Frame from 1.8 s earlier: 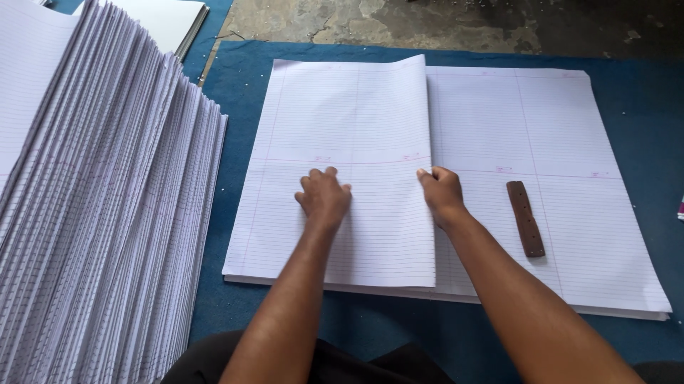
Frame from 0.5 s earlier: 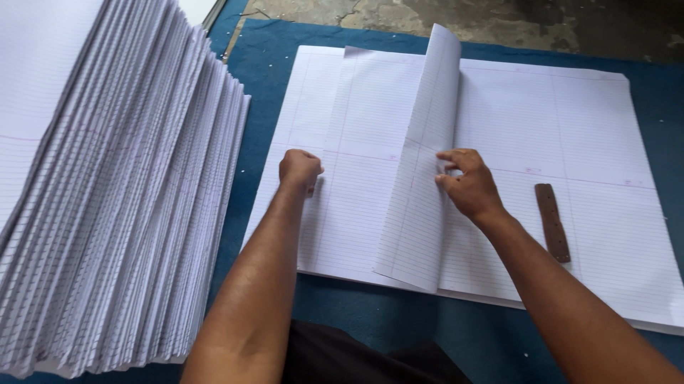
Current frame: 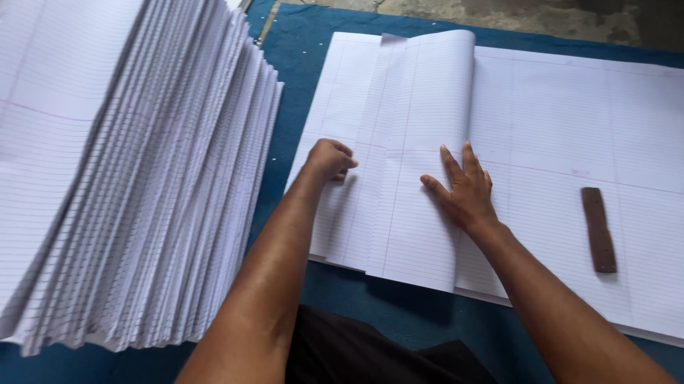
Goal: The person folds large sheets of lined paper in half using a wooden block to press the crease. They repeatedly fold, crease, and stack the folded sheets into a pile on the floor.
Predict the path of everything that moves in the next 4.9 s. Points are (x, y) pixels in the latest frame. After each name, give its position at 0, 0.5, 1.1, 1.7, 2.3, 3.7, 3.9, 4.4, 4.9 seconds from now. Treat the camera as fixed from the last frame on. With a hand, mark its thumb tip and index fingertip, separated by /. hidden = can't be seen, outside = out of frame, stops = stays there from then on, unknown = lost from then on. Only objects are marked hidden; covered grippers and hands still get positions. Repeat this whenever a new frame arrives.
brown wooden block: (598, 229) (598, 229) (598, 229) (598, 229) (598, 229) (475, 165) (443, 168) (445, 184) (454, 114)
left hand: (357, 164)/(353, 157) (362, 167)/(352, 160) (359, 167)/(353, 159) (354, 166)/(353, 158) (355, 159)/(362, 142) (378, 177)/(399, 136) (388, 190)/(398, 138) stops
right hand: (423, 180)/(444, 150) (397, 174)/(419, 148) (419, 167)/(433, 143) (410, 169)/(428, 145) (418, 165)/(432, 143) (476, 174)/(466, 155) (441, 181)/(429, 158) (444, 203)/(432, 182) (456, 133)/(448, 113)

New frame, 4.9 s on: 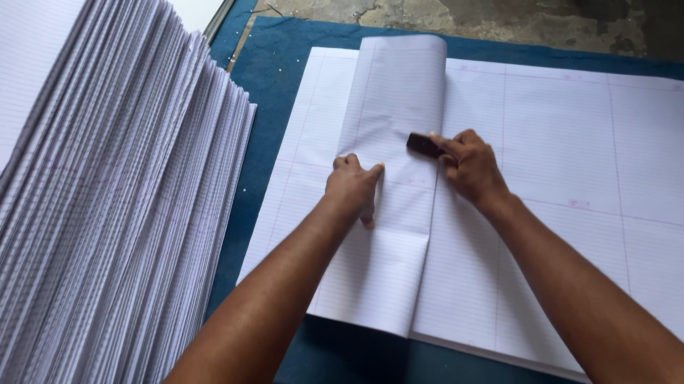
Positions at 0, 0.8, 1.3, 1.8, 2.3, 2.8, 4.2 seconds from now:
brown wooden block: (436, 149) (450, 60) (440, 82) (430, 154) (423, 232) (421, 297) outside
left hand: (369, 228)/(382, 164) (366, 225)/(379, 164) (365, 224)/(377, 164) (362, 229)/(369, 165) (361, 218)/(352, 187) (365, 220)/(353, 190) (417, 239)/(384, 202)
right hand: (443, 159)/(433, 137) (452, 77)/(461, 55) (441, 98)/(441, 76) (427, 162)/(421, 139) (421, 224)/(409, 202) (423, 284)/(405, 263) (681, 243)/(677, 208)

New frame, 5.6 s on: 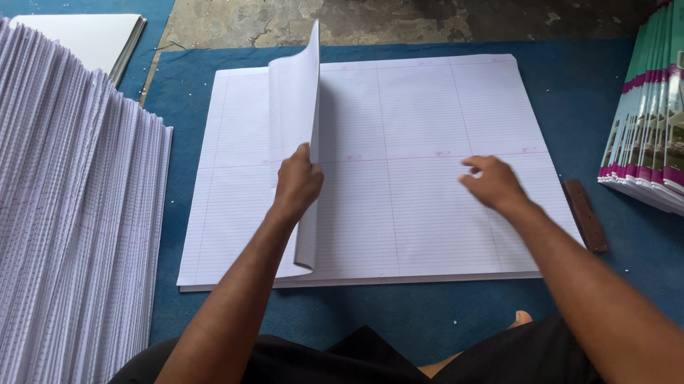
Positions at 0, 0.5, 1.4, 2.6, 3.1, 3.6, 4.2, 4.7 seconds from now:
folded lined paper sheets: (296, 160) (360, 136) (329, 172) outside outside outside stops
left hand: (313, 167)/(311, 152) (335, 141)/(337, 118) (302, 198)/(286, 185) outside outside outside outside (176, 147)/(187, 132)
right hand: (460, 179)/(464, 162) (406, 176)/(402, 192) (355, 213)/(365, 205) outside outside outside outside/(20, 203) (201, 219)/(227, 183)

